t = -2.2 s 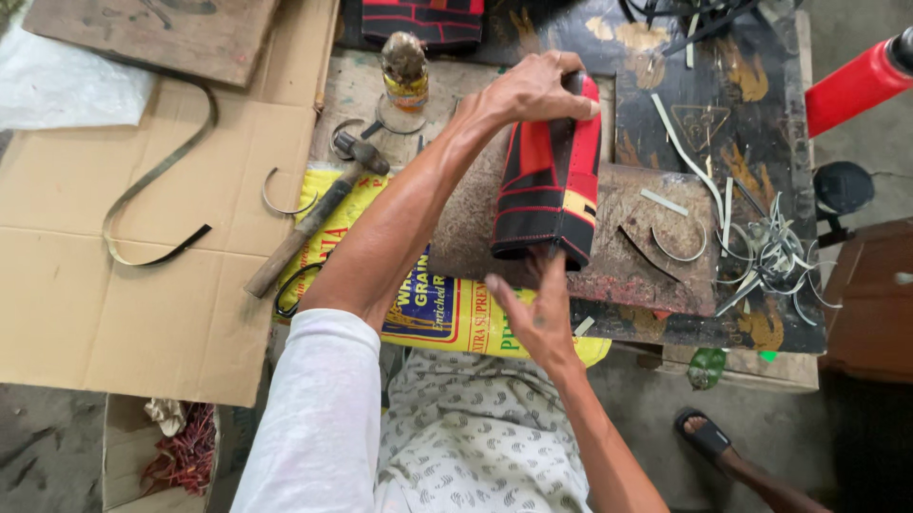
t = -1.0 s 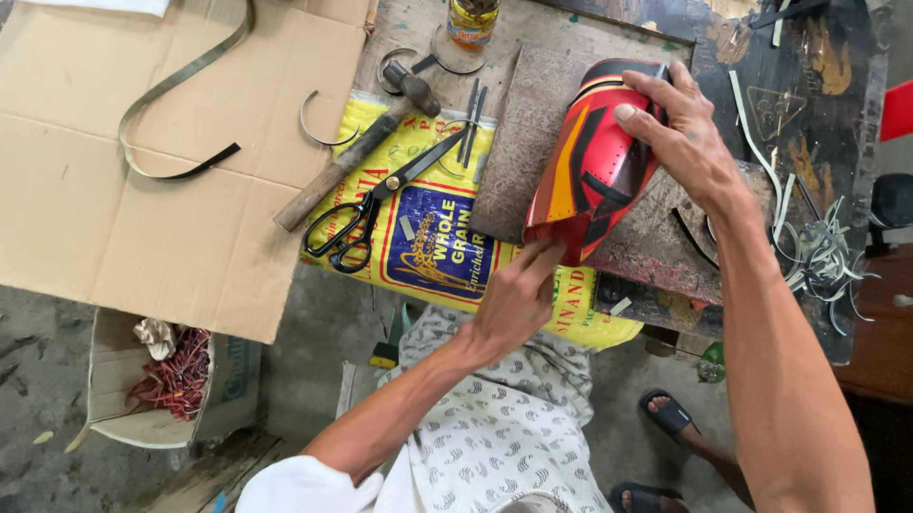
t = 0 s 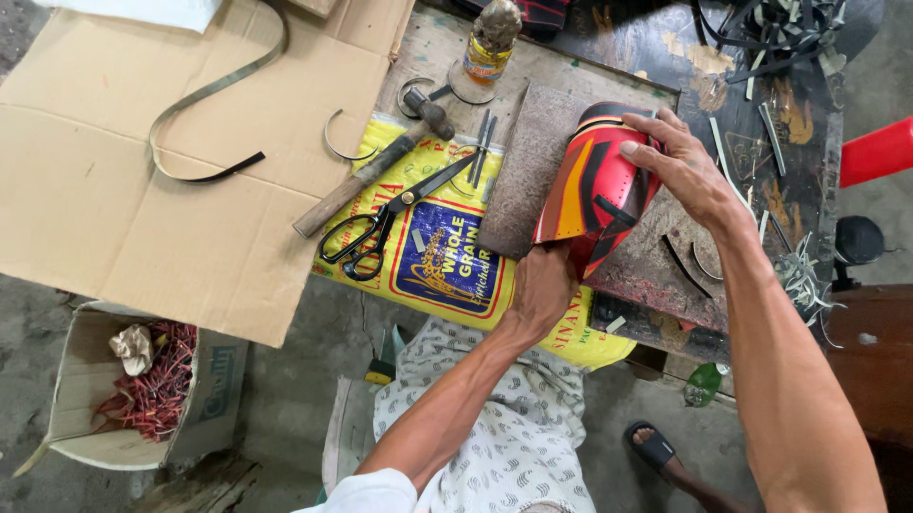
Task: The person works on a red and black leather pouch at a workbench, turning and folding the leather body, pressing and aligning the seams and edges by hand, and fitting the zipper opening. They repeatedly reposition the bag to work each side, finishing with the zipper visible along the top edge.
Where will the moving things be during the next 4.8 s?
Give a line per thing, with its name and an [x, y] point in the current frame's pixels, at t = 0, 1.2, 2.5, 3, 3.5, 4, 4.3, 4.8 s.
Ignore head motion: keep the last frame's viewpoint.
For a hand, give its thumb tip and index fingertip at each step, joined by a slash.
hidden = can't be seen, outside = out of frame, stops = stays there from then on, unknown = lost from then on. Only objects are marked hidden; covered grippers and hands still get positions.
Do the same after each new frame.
left hand: [567, 268]/[570, 245] [555, 275]/[557, 270] [539, 280]/[546, 267] [532, 275]/[536, 265] [555, 266]/[566, 246] [633, 176]/[628, 139] [639, 178]/[631, 142] [642, 183]/[634, 148]
right hand: [627, 150]/[628, 116] [623, 157]/[625, 121] [616, 164]/[622, 125] [619, 163]/[625, 126] [611, 157]/[618, 111] [637, 259]/[635, 247] [559, 274]/[561, 258] [570, 265]/[577, 245]

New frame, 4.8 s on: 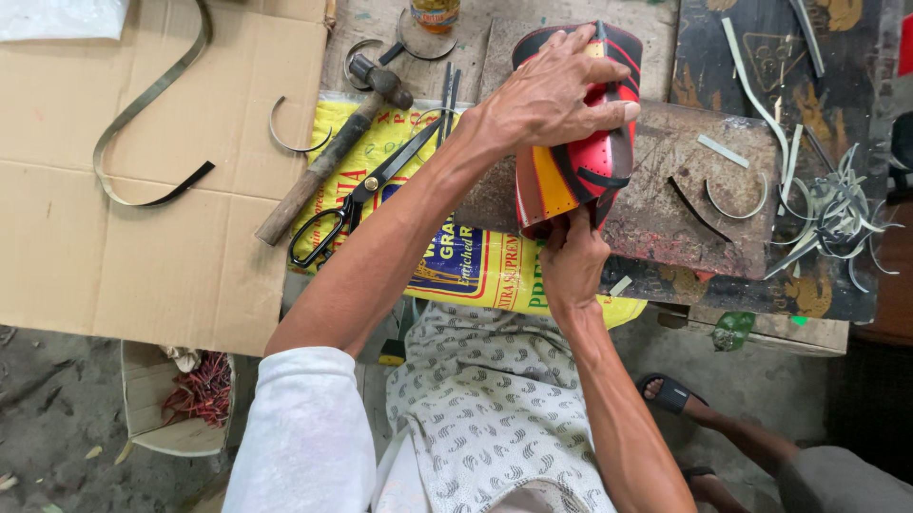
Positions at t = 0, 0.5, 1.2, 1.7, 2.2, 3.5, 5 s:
left hand: [631, 119]/[621, 76] [633, 119]/[625, 70] [630, 120]/[622, 70] [629, 120]/[622, 70] [629, 122]/[622, 74] [619, 118]/[616, 69] [609, 31]/[592, 4]
right hand: [564, 223]/[569, 199] [568, 218]/[569, 200] [561, 220]/[569, 200] [568, 229]/[573, 199] [568, 232]/[569, 206] [550, 263]/[553, 218] [527, 222]/[531, 178]

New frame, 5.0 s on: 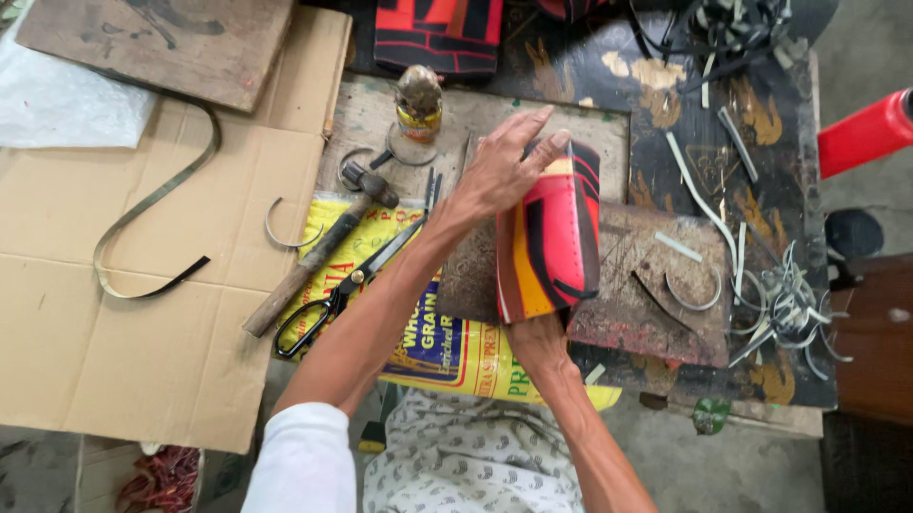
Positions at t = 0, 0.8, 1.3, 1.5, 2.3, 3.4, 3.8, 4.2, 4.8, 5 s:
red and black leather pouch: [548, 231] [521, 249] [531, 255] [530, 251] [525, 226] [515, 223] [520, 221] [507, 218] [563, 281] [566, 290]
left hand: [569, 156]/[555, 129] [513, 144]/[504, 167] [527, 148]/[514, 174] [530, 147]/[516, 171] [535, 118]/[516, 145] [464, 310]/[437, 270] [496, 311]/[454, 245] [474, 298]/[456, 247] [555, 308]/[577, 288] [531, 290]/[514, 276]
right hand: [506, 309]/[509, 270] [501, 310]/[506, 278] [510, 308]/[517, 278] [523, 302]/[520, 275] [561, 374]/[548, 344] [523, 252]/[522, 205] [520, 256]/[518, 210] [508, 317]/[516, 215] [542, 352]/[572, 241] [529, 351]/[561, 234]

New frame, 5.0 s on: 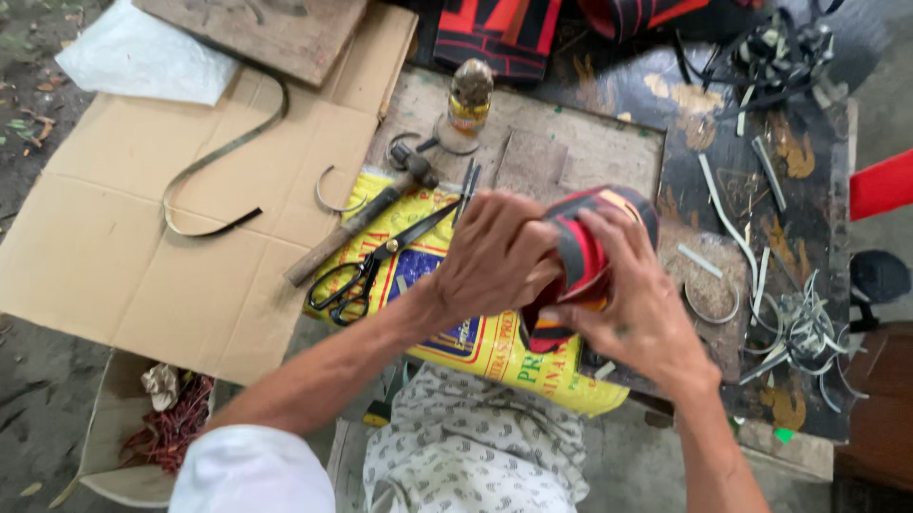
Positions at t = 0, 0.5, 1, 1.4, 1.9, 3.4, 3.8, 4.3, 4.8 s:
red and black leather pouch: [588, 264] [568, 251] [602, 221] [590, 226] [583, 226] stops
left hand: [555, 262]/[541, 244] [474, 266]/[462, 241] [549, 247]/[571, 232] [531, 244]/[543, 229] [523, 240]/[534, 226] [552, 227]/[558, 210] [557, 228]/[560, 210] [565, 234]/[570, 220] [555, 257]/[551, 235]
right hand: [546, 319]/[590, 212] [515, 330]/[557, 248] [586, 277]/[599, 225] [572, 264]/[569, 216] [559, 258]/[557, 215] [579, 239]/[579, 194] [581, 237]/[583, 195] [586, 238]/[585, 201] [576, 254]/[578, 218]

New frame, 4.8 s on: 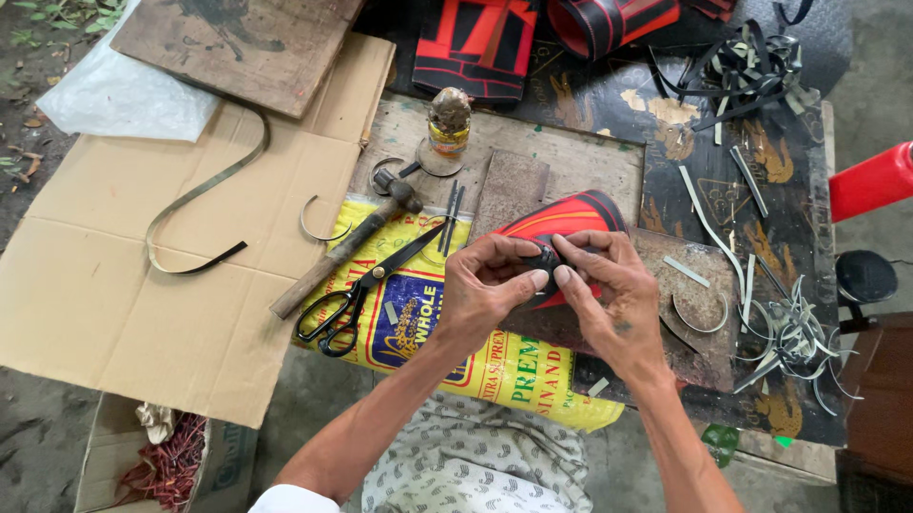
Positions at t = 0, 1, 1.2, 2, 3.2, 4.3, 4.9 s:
red and black leather pouch: [559, 245] [553, 260] [554, 262] [550, 250] [557, 229] stops
left hand: [539, 278]/[534, 257] [536, 308]/[527, 302] [533, 314]/[523, 308] [542, 307]/[553, 283] [566, 259]/[572, 258] [565, 259]/[562, 263] [560, 259]/[556, 265]
right hand: [559, 275]/[558, 239] [553, 308]/[560, 280] [559, 310]/[562, 286] [574, 297]/[583, 287] [600, 232]/[597, 204] [591, 262]/[579, 214] [585, 259]/[574, 213]

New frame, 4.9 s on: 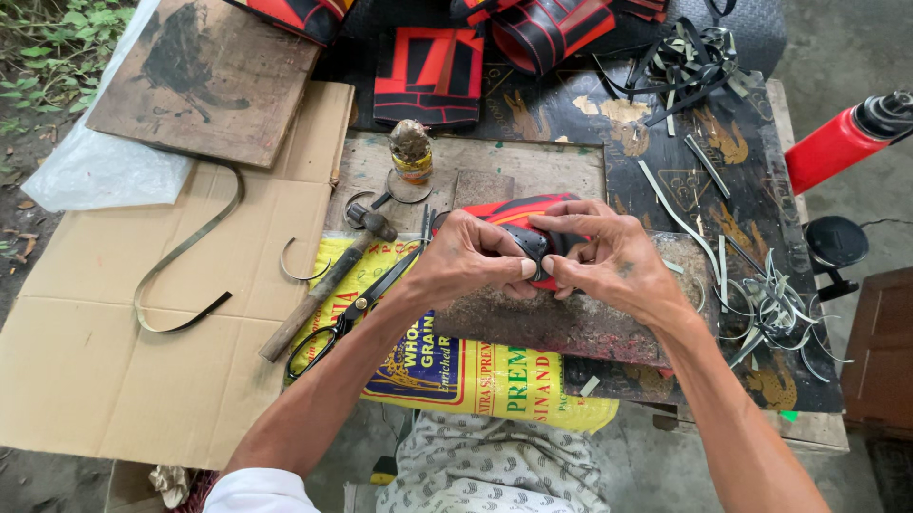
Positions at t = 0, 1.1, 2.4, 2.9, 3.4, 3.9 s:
red and black leather pouch: [525, 235] [538, 230] [547, 231] [547, 236] [547, 237] [535, 330]
left hand: [528, 266]/[526, 272] [526, 243]/[525, 238] [510, 251]/[498, 240] [520, 274]/[508, 264] [520, 281]/[506, 276] [510, 329]/[508, 269]
right hand: [551, 262]/[535, 221] [547, 242]/[533, 195] [532, 277]/[540, 268] [542, 289]/[547, 280] [546, 295]/[551, 290] [552, 332]/[553, 260]

